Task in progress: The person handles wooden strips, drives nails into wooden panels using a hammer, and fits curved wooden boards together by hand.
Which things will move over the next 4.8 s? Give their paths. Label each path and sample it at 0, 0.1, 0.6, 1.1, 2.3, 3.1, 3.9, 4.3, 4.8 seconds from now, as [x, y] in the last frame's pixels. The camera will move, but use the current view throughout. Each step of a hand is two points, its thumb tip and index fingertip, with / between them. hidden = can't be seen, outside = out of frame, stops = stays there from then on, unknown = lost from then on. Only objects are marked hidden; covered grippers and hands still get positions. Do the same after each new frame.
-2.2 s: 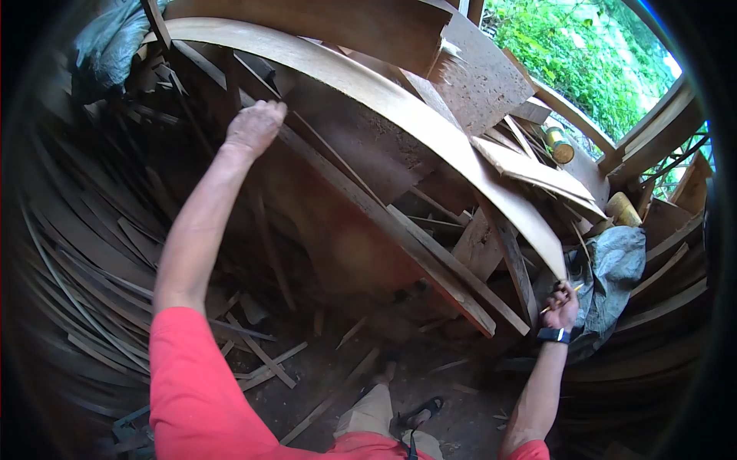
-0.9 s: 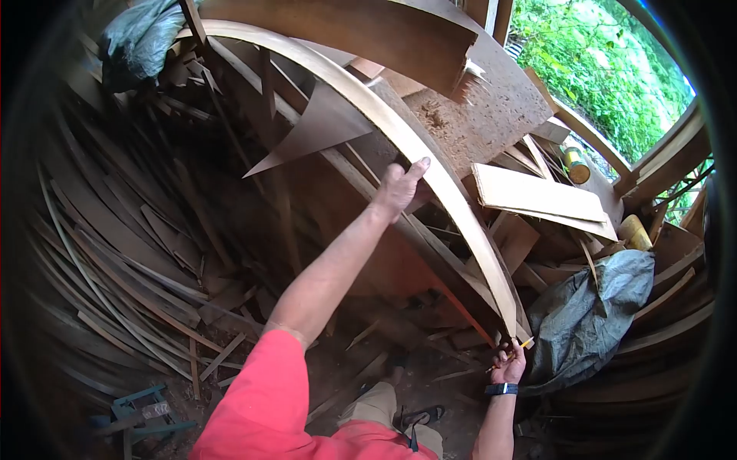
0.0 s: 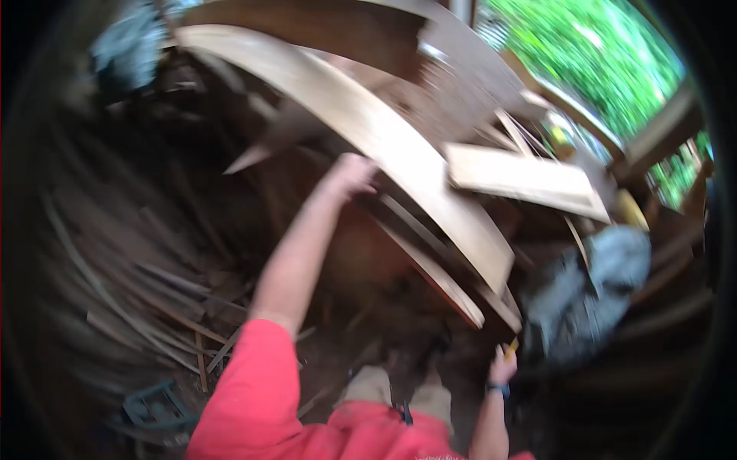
long wide pale plywood board: [374, 129] [384, 141] [378, 149] [378, 149] hidden hidden hidden hidden hidden
thin creased plywood strip: [521, 177] [521, 177] [521, 177] [539, 182] [276, 411] outside outside outside outside
yellow pencil: [511, 348] [513, 350] [528, 333] [539, 351] hidden hidden hidden hidden hidden
left hand: [382, 161]/[380, 171] [393, 158]/[395, 166] [472, 186]/[457, 151] [494, 187]/[500, 176] outside outside outside outside outside
right hand: [499, 347]/[504, 346] [502, 346]/[504, 347] [519, 328]/[519, 328] [533, 344]/[532, 343] [337, 403]/[320, 378] outside outside outside outside

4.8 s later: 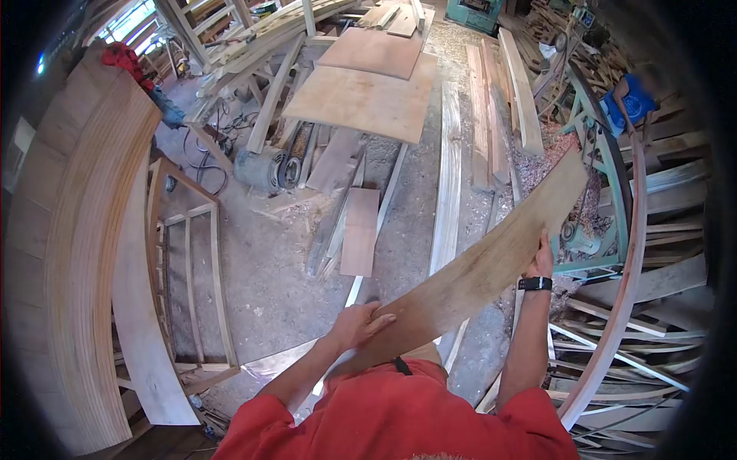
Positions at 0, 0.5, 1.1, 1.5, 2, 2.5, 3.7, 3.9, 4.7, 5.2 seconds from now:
thin creased plywood strip: [415, 320] [436, 267] [472, 202] [460, 150] [419, 93] [446, 69] [370, 78] [369, 84] [395, 65] [404, 65]
left hand: [395, 321]/[381, 319] [426, 251]/[413, 252] [469, 159]/[453, 163] [464, 89]/[452, 93] [403, 89]/[392, 98] [437, 96]/[431, 111] [356, 87]/[351, 97] [351, 109]/[342, 120] [389, 95]/[376, 110] [399, 90]/[394, 104]
right hand: [545, 228]/[530, 223] [519, 190]/[507, 188] [492, 158]/[483, 158] [462, 134]/[462, 131] [489, 61]/[487, 65] [430, 9]/[432, 14] [385, 32]/[383, 37] [385, 34]/[384, 38] [384, 5]/[381, 2] outside

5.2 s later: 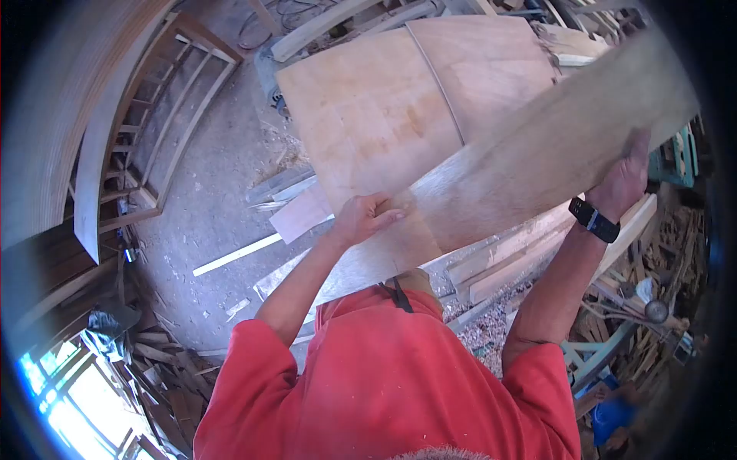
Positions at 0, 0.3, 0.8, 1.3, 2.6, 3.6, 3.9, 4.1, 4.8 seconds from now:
thin creased plywood strip: [426, 224] [415, 251] [420, 255] [408, 280] [434, 263] [335, 298] [278, 311] [267, 297] [252, 274]
yellow pencil: hidden hidden [496, 220] [476, 234] [450, 222] [389, 255] [321, 273] [313, 265] [291, 245]
left hand: [402, 214]/[383, 214] [417, 221]/[401, 228] [426, 222]/[404, 225] [373, 242]/[348, 240] [414, 216]/[407, 238] [299, 252]/[310, 263] [256, 258]/[269, 276] [250, 253]/[260, 265] [235, 246]/[230, 251]
right hand: [643, 127]/[637, 114] [608, 237]/[598, 232] [488, 216]/[491, 212] [461, 228]/[467, 240] [441, 219]/[432, 237] [375, 248]/[384, 263] [312, 264]/[317, 280] [284, 249]/[286, 264] [282, 244]/[295, 247]

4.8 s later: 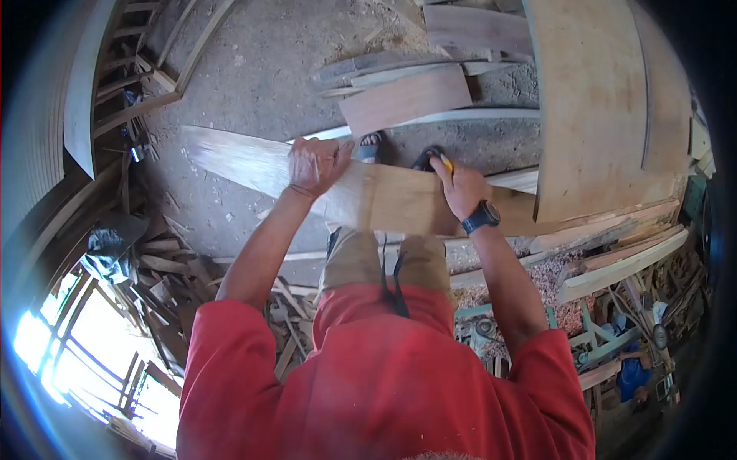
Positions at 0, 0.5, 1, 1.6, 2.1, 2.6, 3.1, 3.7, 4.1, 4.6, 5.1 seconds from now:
thin creased plywood strip: [374, 198] [371, 222] [411, 174] [408, 269] [439, 293] [493, 266] [597, 236] [662, 247] hidden [671, 129] [645, 102]
yellow pencil: [447, 164] [424, 232] [437, 201] [497, 231] [533, 256] [569, 285] [622, 280] [698, 221] hidden [682, 180] [650, 185]
left hand: [350, 147]/[335, 154] [342, 224]/[325, 203] [398, 179]/[387, 179] [389, 260]/[381, 253] [447, 283]/[426, 259] [499, 225]/[471, 200] [673, 163]/[643, 129] [672, 203]/[621, 133] [681, 205]/[648, 173] [629, 246]/[626, 229] [613, 195]/[603, 202]
right hand: [436, 160]/[446, 167] [417, 234]/[430, 233] [431, 198]/[439, 203] [483, 225]/[489, 231] [529, 247]/[517, 256] [568, 280]/[563, 280] [620, 272]/[608, 280] [697, 221]/[690, 225] unknown

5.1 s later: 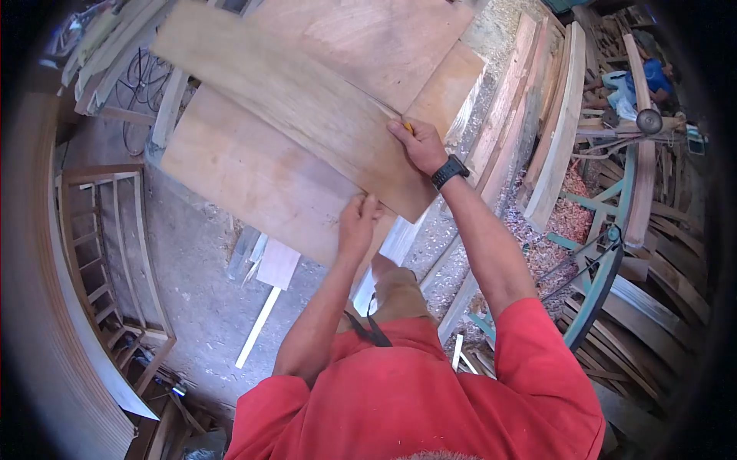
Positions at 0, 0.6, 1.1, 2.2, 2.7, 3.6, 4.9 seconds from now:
thin creased plywood strip: [305, 106] [314, 108] [313, 105] [331, 101] [346, 107] stops
yellow pencil: [407, 125] [425, 99] [432, 110] [438, 93] [504, 204] [474, 204] [559, 174]
pinkish plywood panel: [374, 40] [374, 40] [361, 29] [359, 39] [352, 32] stops
left hand: [375, 197]/[382, 206] [344, 138]/[349, 172] [350, 133]/[357, 162] [360, 111]/[357, 139] [386, 96]/[338, 80] [382, 88]/[340, 82] [362, 83]/[328, 83]
right hand: [392, 126]/[390, 133] [413, 95]/[417, 97] [418, 89]/[420, 95] [421, 88]/[422, 92] [493, 195]/[490, 196] [479, 175]/[466, 180] [552, 171]/[552, 178]

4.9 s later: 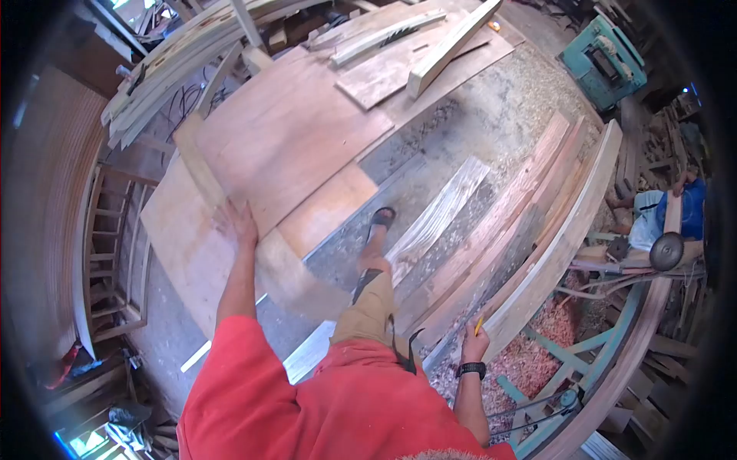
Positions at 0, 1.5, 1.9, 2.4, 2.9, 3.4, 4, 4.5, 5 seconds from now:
yellow pencil: [478, 327] [521, 235] [554, 217] [569, 199] [592, 183] [605, 188] [597, 178] [618, 193] [590, 181]
black and yellow tape measure: hidden hidden [643, 240] [643, 240] [643, 240] [639, 247] [646, 235] [613, 182] [586, 165]
left hand: [247, 203]/[226, 198] [486, 105]/[487, 108] [545, 130]/[542, 134] [568, 101]/[563, 103] [631, 160]/[628, 163] [644, 245]/[640, 244] [650, 231]/[648, 232] [623, 181]/[619, 182] [639, 243]/[638, 248]
right hand: [468, 322]/[466, 329] [518, 229]/[515, 237] [554, 210]/[547, 219] [567, 191]/[563, 196] [591, 174]/[584, 171] [606, 182]/[605, 181] [599, 173]/[597, 174] [620, 186]/[615, 188] [591, 177]/[589, 172]

